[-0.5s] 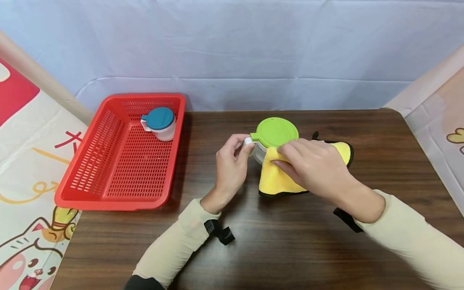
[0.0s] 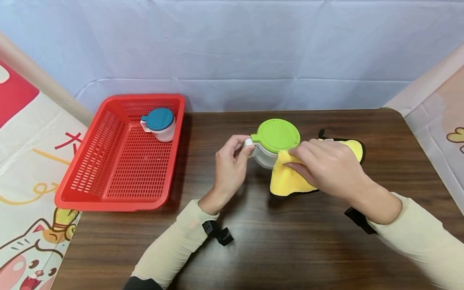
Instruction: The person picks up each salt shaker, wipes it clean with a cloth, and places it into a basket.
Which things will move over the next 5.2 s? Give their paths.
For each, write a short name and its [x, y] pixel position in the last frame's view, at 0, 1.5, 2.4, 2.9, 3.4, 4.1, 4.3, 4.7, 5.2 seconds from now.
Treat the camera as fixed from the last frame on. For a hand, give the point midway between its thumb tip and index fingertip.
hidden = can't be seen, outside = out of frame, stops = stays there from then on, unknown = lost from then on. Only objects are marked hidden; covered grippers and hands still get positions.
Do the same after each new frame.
green-lidded clear salt shaker: [275, 141] [274, 143] [275, 145] [276, 146] [273, 145] [275, 142] [277, 139] [282, 134] [282, 135]
yellow cloth with black trim: [304, 169] [322, 161] [326, 154] [329, 150] [341, 158] [308, 178] [297, 178] [287, 173] [289, 172]
right hand: [296, 157] [309, 144] [315, 135] [319, 131] [331, 137] [296, 159] [285, 160] [278, 154] [280, 156]

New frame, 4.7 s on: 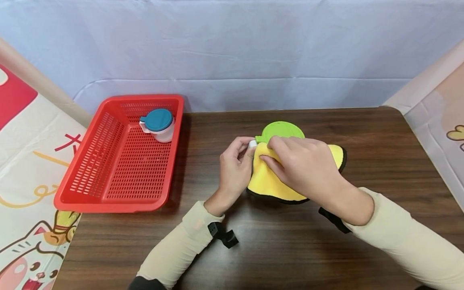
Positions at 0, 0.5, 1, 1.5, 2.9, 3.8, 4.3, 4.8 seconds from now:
green-lidded clear salt shaker: [281, 134] [281, 134] [277, 139] [275, 142] stops
yellow cloth with black trim: [286, 173] [288, 172] [292, 172] [303, 169] [323, 157] [330, 150] [339, 152] [342, 167]
right hand: [277, 154] [279, 156] [283, 159] [294, 157] [315, 139] [320, 131] [327, 131] [329, 146]

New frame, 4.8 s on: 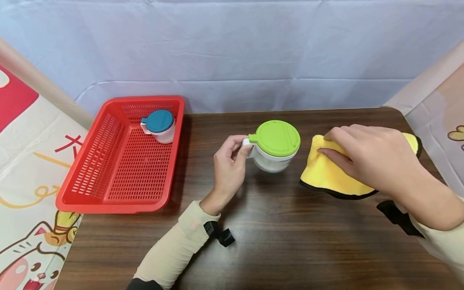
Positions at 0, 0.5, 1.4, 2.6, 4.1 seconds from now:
green-lidded clear salt shaker: [275, 145] [276, 144] [280, 133] [276, 141] [274, 145]
yellow cloth with black trim: [346, 168] [323, 182] [283, 175] [293, 173] [323, 161]
right hand: [332, 146] [309, 163] [273, 154] [281, 161] [311, 145]

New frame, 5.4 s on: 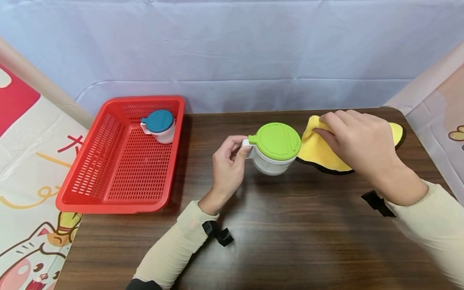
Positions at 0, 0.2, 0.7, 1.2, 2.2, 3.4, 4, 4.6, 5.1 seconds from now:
green-lidded clear salt shaker: [276, 148] [276, 148] [277, 150] [280, 153] [282, 154] [285, 158] [287, 161] [286, 160] [282, 158]
yellow cloth with black trim: [337, 147] [336, 146] [326, 162] [322, 164] [318, 148] [300, 124] [283, 124] [283, 126] [311, 124]
left hand: [256, 143] [256, 143] [257, 144] [260, 146] [262, 147] [265, 148] [266, 150] [266, 150] [262, 148]
right hand: [326, 125] [326, 123] [325, 142] [319, 145] [312, 132] [285, 126] [273, 131] [277, 121] [306, 103]

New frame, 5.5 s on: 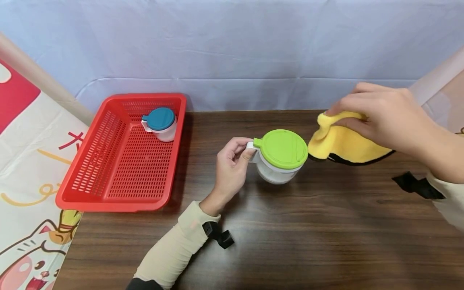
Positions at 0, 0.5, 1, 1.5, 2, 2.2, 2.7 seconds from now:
yellow cloth with black trim: [347, 140] [340, 171] [330, 166] [326, 154] [312, 135] [306, 130] [289, 123]
right hand: [337, 120] [335, 157] [329, 154] [321, 136] [309, 126] [301, 125] [287, 126]

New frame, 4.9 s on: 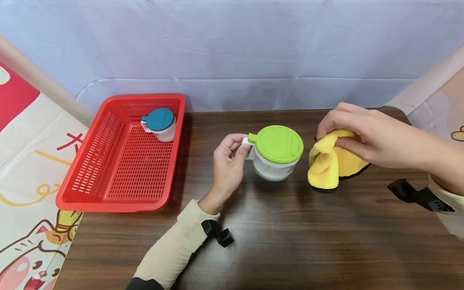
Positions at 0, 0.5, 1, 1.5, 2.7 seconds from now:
yellow cloth with black trim: [334, 160] [320, 165] [320, 158] [314, 141] [279, 122]
right hand: [333, 141] [324, 150] [321, 141] [312, 125] [278, 125]

